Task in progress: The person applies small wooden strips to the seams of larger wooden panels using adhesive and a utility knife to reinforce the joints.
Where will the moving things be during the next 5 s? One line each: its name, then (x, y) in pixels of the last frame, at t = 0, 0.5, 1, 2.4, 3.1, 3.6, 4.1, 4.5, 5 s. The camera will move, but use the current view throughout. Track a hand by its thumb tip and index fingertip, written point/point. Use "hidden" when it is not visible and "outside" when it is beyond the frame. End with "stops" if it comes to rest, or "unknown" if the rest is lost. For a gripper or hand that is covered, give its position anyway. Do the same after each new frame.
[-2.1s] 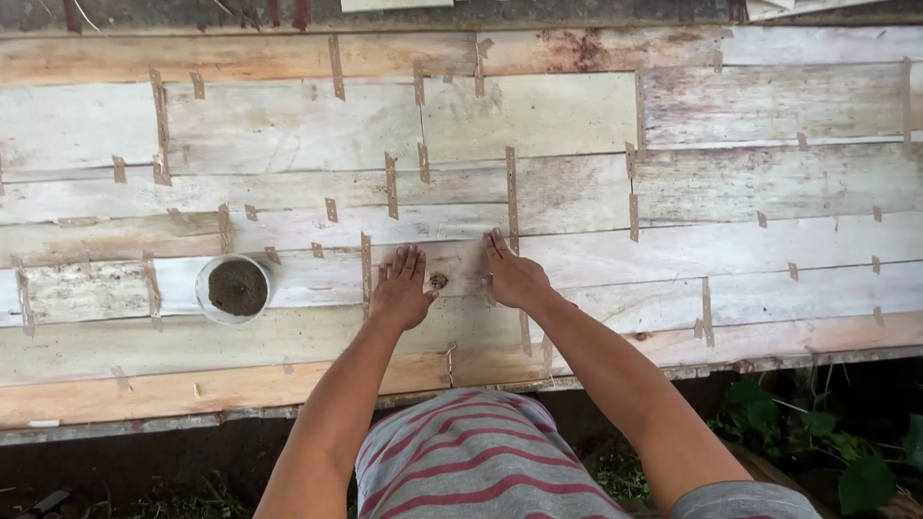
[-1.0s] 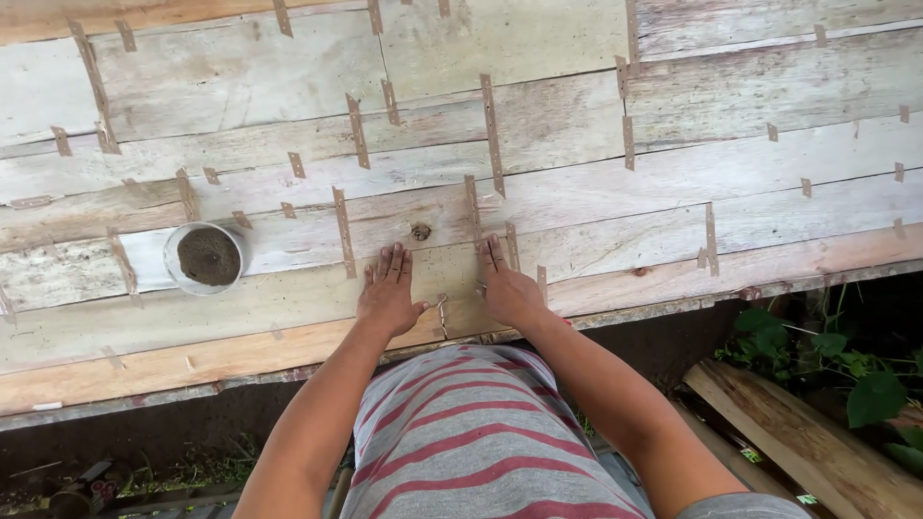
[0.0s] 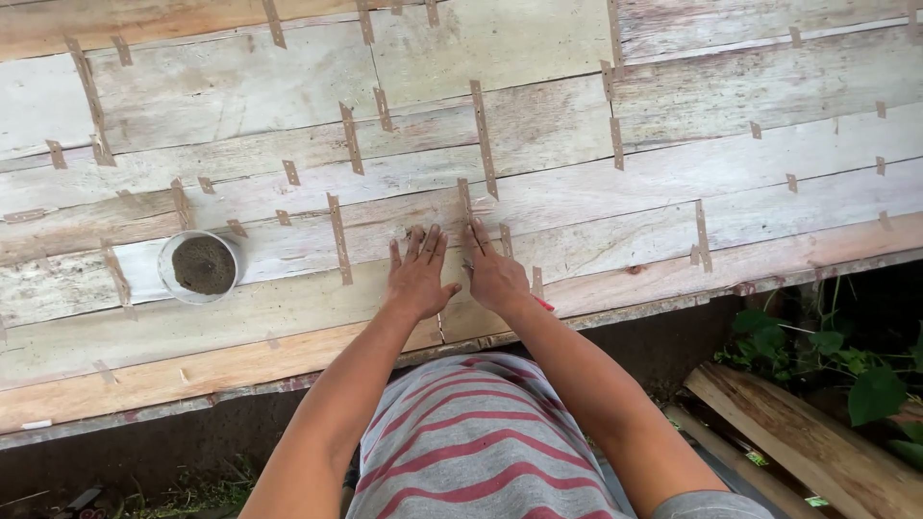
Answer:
clear plastic cup with brown sponge: (199, 267) (199, 267) (199, 267) (199, 267) (199, 267) (295, 288) (302, 319) (250, 330) (237, 326)
red utility knife: (539, 301) (541, 298) (539, 308) hidden (364, 361) (367, 338) (358, 334) (311, 325) (301, 320)
left hand: (460, 286)/(444, 237) (462, 286)/(448, 234) (426, 303)/(415, 253) (397, 311)/(400, 284) (214, 281)/(227, 295) (295, 308)/(298, 316) (299, 335)/(301, 345) (247, 347)/(264, 353) (233, 346)/(230, 367)
right hand: (469, 269)/(469, 227) (471, 275)/(468, 232) (454, 288)/(458, 242) (433, 306)/(450, 293) (337, 334)/(346, 346) (343, 313)/(354, 313) (329, 317)/(345, 312) (281, 320)/(289, 315) (271, 316)/(278, 310)

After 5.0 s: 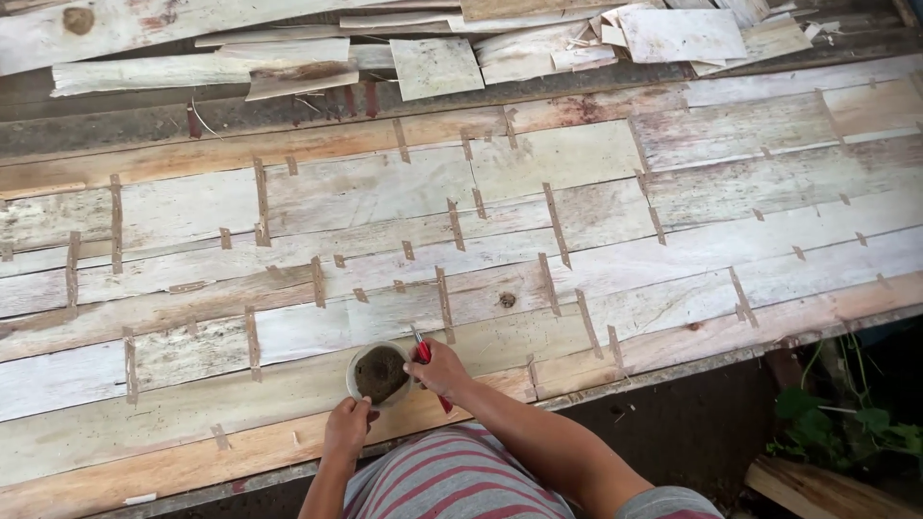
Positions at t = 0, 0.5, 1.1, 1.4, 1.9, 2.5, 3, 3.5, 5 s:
clear plastic cup with brown sponge: (379, 373) (265, 374) (165, 327) (151, 290) (95, 249) (98, 254) (98, 254) (98, 254) (115, 260)
red utility knife: (431, 369) (320, 378) (206, 332) (193, 292) (150, 238) (67, 180) (82, 185) (109, 209) (146, 269)
left hand: (367, 398)/(365, 418) (256, 398)/(251, 418) (162, 351)/(172, 365) (143, 317)/(156, 328) (89, 279)/(100, 286) (40, 192)/(35, 186) (57, 188)/(60, 195) (97, 210)/(90, 216) (79, 264)/(96, 267)
right hand: (405, 366)/(412, 361) (296, 368)/(303, 366) (177, 325)/(192, 318) (166, 289)/(179, 281) (126, 230)/(138, 234) (51, 186)/(53, 172) (63, 190)/(59, 185) (90, 207)/(92, 202) (114, 266)/(125, 265)

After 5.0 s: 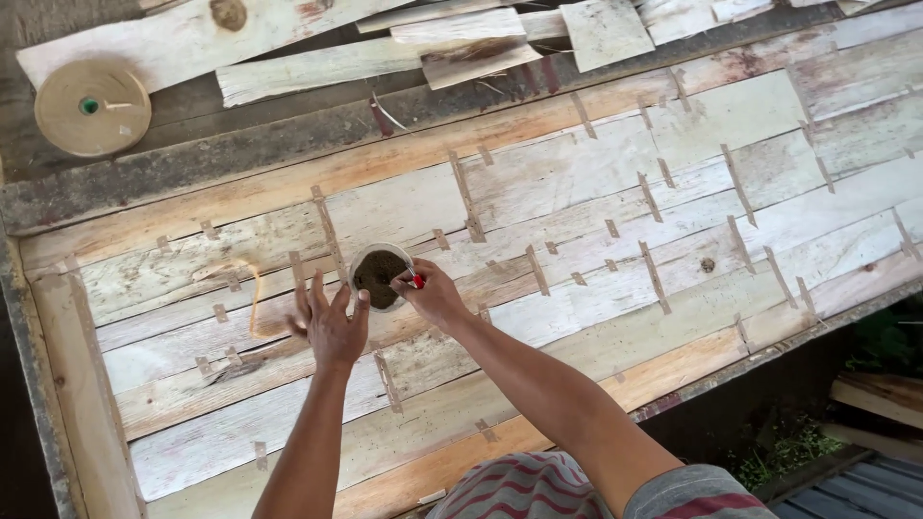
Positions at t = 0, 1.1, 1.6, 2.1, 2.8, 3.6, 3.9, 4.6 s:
clear plastic cup with brown sponge: (381, 277) (736, 319) (839, 300) (900, 247) outside outside stops
red utility knife: (420, 283) (811, 347) (919, 332) outside outside outside outside outside
left hand: (366, 287)/(352, 286) (720, 334)/(705, 318) (817, 308)/(797, 295) (887, 254)/(861, 245) outside outside outside outside
right hand: (393, 283)/(395, 281) (807, 317)/(800, 320) (917, 302)/(910, 301) outside outside outside outside outside

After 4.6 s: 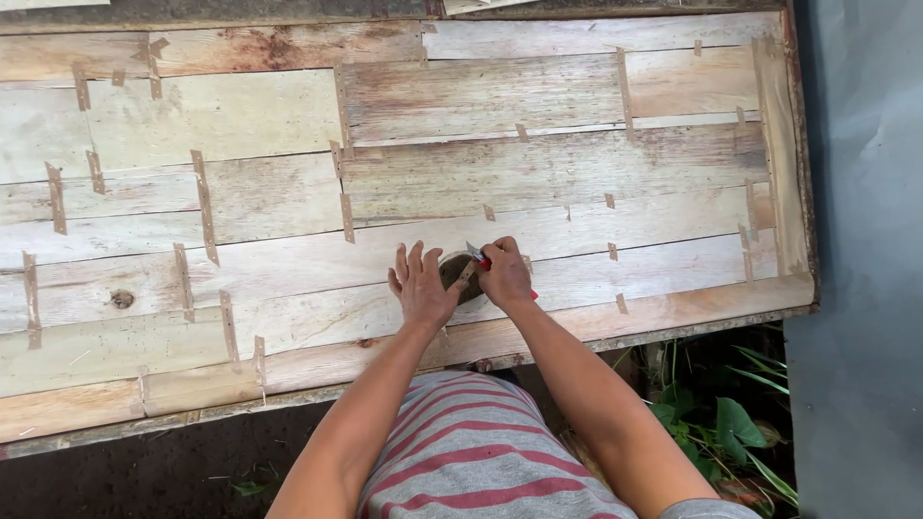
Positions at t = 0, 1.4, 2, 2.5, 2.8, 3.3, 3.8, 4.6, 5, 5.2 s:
red utility knife: (496, 268) (494, 270) (501, 267) (490, 230) (481, 205) (462, 161) (468, 169) (463, 142) (459, 149) (458, 147)
short piece of brown paper tape: (466, 272) (468, 272) (461, 272) (461, 232) (453, 183) (438, 133) stops
left hand: (458, 282)/(438, 254) (452, 279)/(447, 266) (452, 289)/(446, 272) (458, 235)/(452, 237) (447, 177)/(442, 175) (421, 138)/(434, 120) (432, 168)/(441, 140) (432, 180)/(444, 163) (434, 177)/(446, 151) (434, 179)/(444, 152)
right hand: (474, 265)/(479, 262) (479, 271)/(480, 261) (481, 269)/(476, 269) (472, 240)/(472, 235) (454, 187)/(457, 186) (437, 137)/(449, 143) (440, 152)/(451, 155) (457, 145)/(466, 149) stops

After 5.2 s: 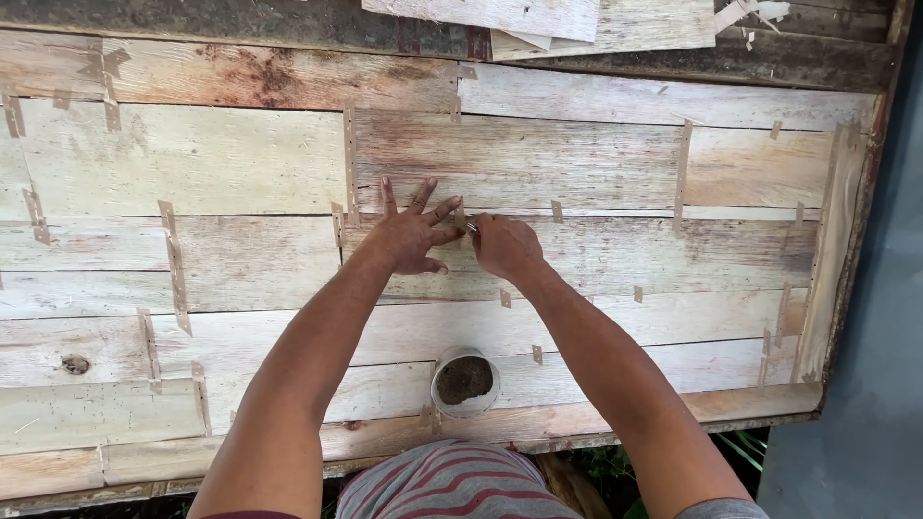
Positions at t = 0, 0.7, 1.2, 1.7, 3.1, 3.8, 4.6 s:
clear plastic cup with brown sponge: (466, 381) (466, 381) (466, 381) (466, 381) (176, 401) outside outside
red utility knife: (479, 232) (478, 223) (482, 212) (516, 288) (248, 415) outside outside
left hand: (446, 271)/(463, 235) (452, 243)/(450, 236) (461, 198)/(443, 175) (421, 195)/(421, 192) (92, 435)/(119, 395) outside outside
right hand: (474, 235)/(481, 232) (466, 233)/(478, 230) (463, 219)/(480, 223) (483, 276)/(498, 268) (200, 395)/(223, 376) outside outside

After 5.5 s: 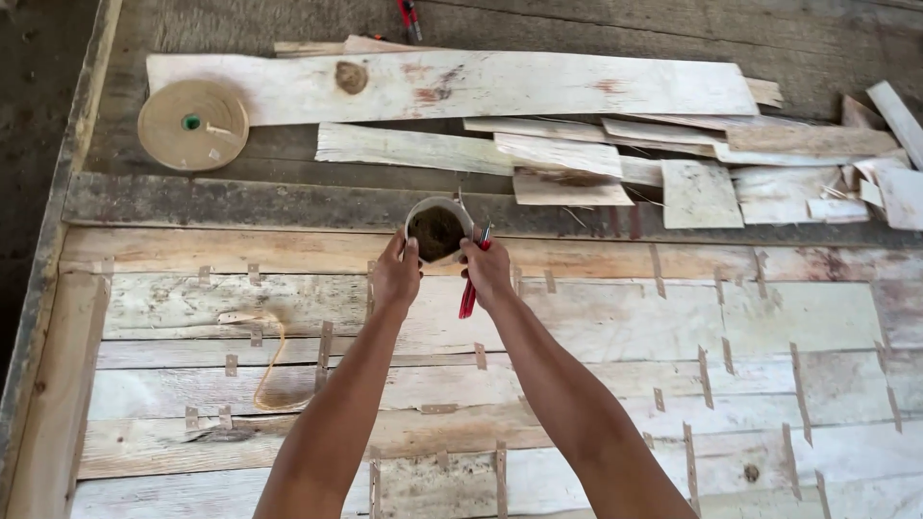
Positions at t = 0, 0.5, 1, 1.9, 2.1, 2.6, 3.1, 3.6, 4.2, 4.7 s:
clear plastic cup with brown sponge: (437, 232) (436, 202) stops
red utility knife: (475, 274) (485, 248) (475, 327) (406, 298) (404, 236) (357, 194) (365, 210) stops
long strip of brown paper tape: (275, 353) (275, 353) (275, 353) (246, 293) (293, 221) (232, 170) (232, 161) (245, 165) stops
left hand: (410, 238)/(398, 229) (403, 212)/(395, 207) (362, 354)/(349, 342) (285, 280)/(271, 277) (239, 207)/(253, 207) (191, 171)/(189, 170) (279, 229)/(276, 217) (355, 318)/(345, 279) (334, 396)/(313, 355) (372, 318)/(355, 277)
right hand: (465, 243)/(465, 235) (483, 194)/(475, 212) (450, 305)/(454, 305) (390, 296)/(392, 287) (389, 232)/(389, 222) (339, 191)/(337, 186) (314, 217)/(318, 197) (404, 299)/(411, 264) (497, 388)/(519, 351) (484, 287)/(509, 264)

